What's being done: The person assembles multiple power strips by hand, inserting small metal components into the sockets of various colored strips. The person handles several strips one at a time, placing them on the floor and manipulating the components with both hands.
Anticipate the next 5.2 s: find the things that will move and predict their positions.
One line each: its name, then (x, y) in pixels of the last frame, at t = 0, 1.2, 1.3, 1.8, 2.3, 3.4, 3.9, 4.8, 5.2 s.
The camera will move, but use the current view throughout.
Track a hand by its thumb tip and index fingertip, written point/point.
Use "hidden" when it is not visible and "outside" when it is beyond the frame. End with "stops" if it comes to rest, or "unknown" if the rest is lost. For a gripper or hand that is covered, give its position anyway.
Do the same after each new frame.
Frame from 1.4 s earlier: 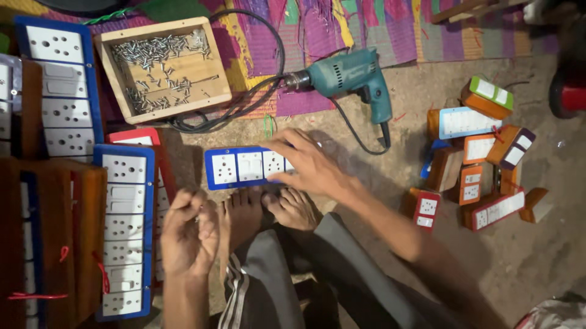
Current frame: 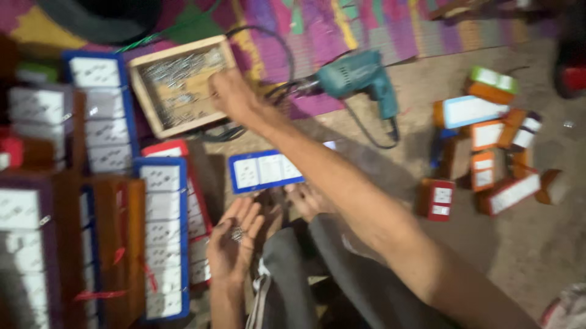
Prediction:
long blue power strip with white sockets: (280, 167) (280, 167) (280, 167) (287, 177) (294, 178) (268, 175) (296, 174) (331, 159) (331, 159)
handful of small metal screws: (236, 235) (252, 213) (239, 210) hidden hidden hidden hidden hidden hidden
left hand: (227, 223)/(242, 201) (241, 191)/(257, 182) (228, 197)/(241, 191) (225, 186)/(224, 170) (269, 192)/(237, 172) (286, 185)/(277, 175) (270, 190)/(260, 176) (267, 193)/(280, 184) (250, 203)/(253, 226)
right hand: (216, 100)/(214, 97) (282, 212)/(273, 205) (301, 198)/(294, 191) (344, 156)/(343, 153) (333, 156)/(336, 151) (310, 152)/(311, 147) (329, 145)/(334, 136) (290, 214)/(286, 208) (300, 191)/(294, 189)

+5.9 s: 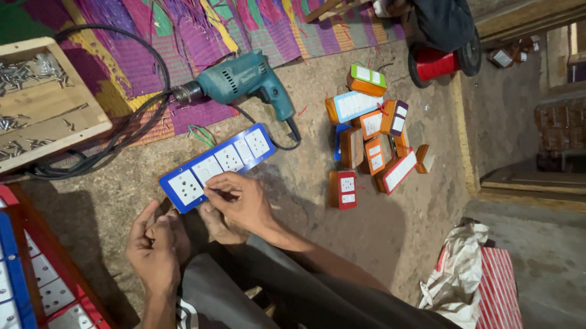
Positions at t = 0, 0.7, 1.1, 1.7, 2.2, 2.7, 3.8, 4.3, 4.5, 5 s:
left hand: (162, 220)/(158, 206) (177, 219)/(162, 196) (178, 219)/(163, 198) stops
right hand: (208, 195)/(209, 186) (204, 203)/(206, 197) (211, 206)/(209, 201) (209, 199)/(212, 193) (204, 211)/(203, 204) (200, 210)/(204, 206) (199, 211)/(201, 206) (199, 206)/(204, 199) (197, 207)/(203, 200) (200, 208)/(199, 198)

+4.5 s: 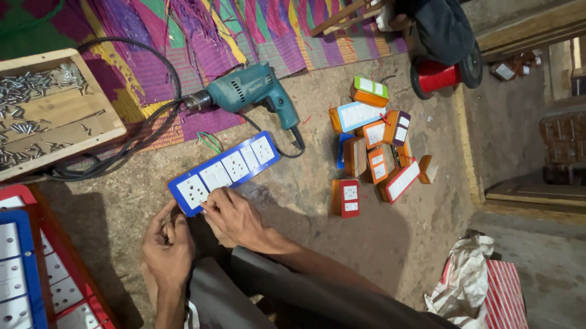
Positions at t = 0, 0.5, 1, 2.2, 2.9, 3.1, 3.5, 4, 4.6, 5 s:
long blue power strip with white sockets: (225, 173) (225, 172) (225, 172) (214, 177) (171, 204) stops
handful of small metal screws: hidden hidden hidden (158, 245) (168, 241) (171, 240) (177, 238) stops
left hand: (183, 218)/(175, 201) (185, 219)/(174, 201) (184, 220)/(175, 203) (135, 241)/(156, 220) (177, 230)/(196, 203) (187, 229)/(202, 204) (195, 229)/(199, 208) (202, 222)/(200, 214) (202, 220)/(202, 210) (203, 221)/(203, 209)
right hand: (204, 210)/(210, 203) (207, 211)/(206, 201) (206, 215)/(202, 208) (254, 166)/(261, 146) (195, 244)/(194, 234) (200, 243)/(200, 231) (209, 226)/(206, 215) (212, 221)/(211, 210) (249, 190)/(246, 183) (227, 205)/(235, 191)

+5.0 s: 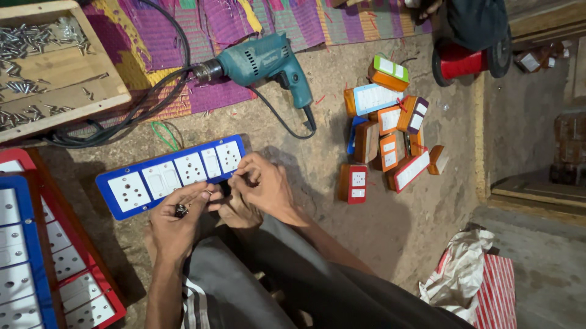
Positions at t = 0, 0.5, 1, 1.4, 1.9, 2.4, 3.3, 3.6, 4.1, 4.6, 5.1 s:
long blue power strip with white sockets: (174, 176) (175, 175) (172, 173) (173, 173) (173, 173) (172, 173) (170, 175) (171, 175) (161, 178) (167, 176) (166, 177)
right hand: (232, 180)/(241, 167) (230, 178)/(236, 161) (230, 178)/(233, 162) (231, 176)/(235, 162) (235, 174)/(230, 158) (232, 175)/(231, 158) (229, 176)/(225, 158) (229, 174)/(225, 157) (226, 173)/(222, 160) (229, 174)/(225, 158) (229, 173)/(223, 163)

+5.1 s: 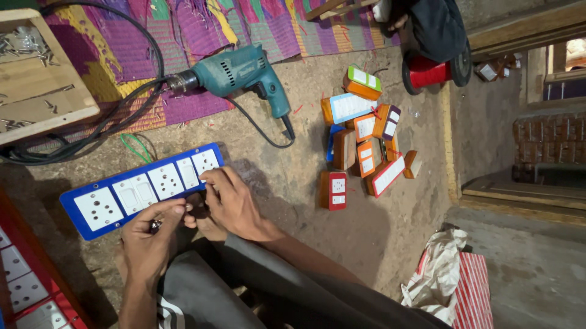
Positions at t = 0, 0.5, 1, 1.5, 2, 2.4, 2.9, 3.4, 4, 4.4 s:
long blue power strip with white sockets: (145, 191) (147, 189) (146, 190) (146, 190) (146, 189) (140, 189) (159, 186) (156, 188) (159, 186) (160, 178)
left hand: (180, 209)/(183, 202) (181, 210)/(184, 201) (181, 210)/(183, 203) (181, 211)/(184, 204) (181, 213)/(183, 206) (155, 211)/(158, 210) (105, 181)/(103, 176) (92, 186)/(94, 179) (98, 148)/(100, 160) (83, 185)/(91, 177)
right hand: (211, 186)/(205, 176) (212, 186)/(207, 170) (211, 186)/(208, 172) (211, 186)/(208, 173) (211, 190)/(210, 180) (211, 185)/(216, 176) (211, 187)/(213, 181) (211, 189)/(214, 183) (212, 186)/(215, 180) (219, 174)/(224, 166)

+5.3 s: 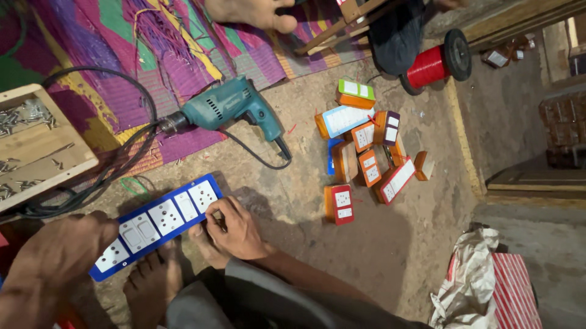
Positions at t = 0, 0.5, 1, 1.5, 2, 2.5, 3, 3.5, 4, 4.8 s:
long blue power strip with white sockets: (154, 228) (156, 228) (164, 228) (152, 237) (152, 244) (136, 273) (135, 263) outside hidden hidden
small red socket box: (340, 204) (340, 204) (340, 204) (340, 204) (340, 204) (340, 204) (340, 204) hidden hidden (305, 263)
left hand: (165, 251)/(149, 257) (139, 238)/(129, 241) (110, 238)/(119, 235) (129, 277)/(127, 280) (115, 267)/(105, 231) (110, 294)/(84, 271) (128, 312)/(78, 279) outside outside outside
right hand: (209, 219)/(212, 211) (212, 220)/(215, 211) (215, 221)/(217, 213) (192, 198)/(186, 188) (181, 201)/(182, 191) (158, 227)/(152, 221) (176, 216)/(168, 201) (255, 232)/(255, 220) (318, 290)/(315, 276) (299, 278)/(334, 250)

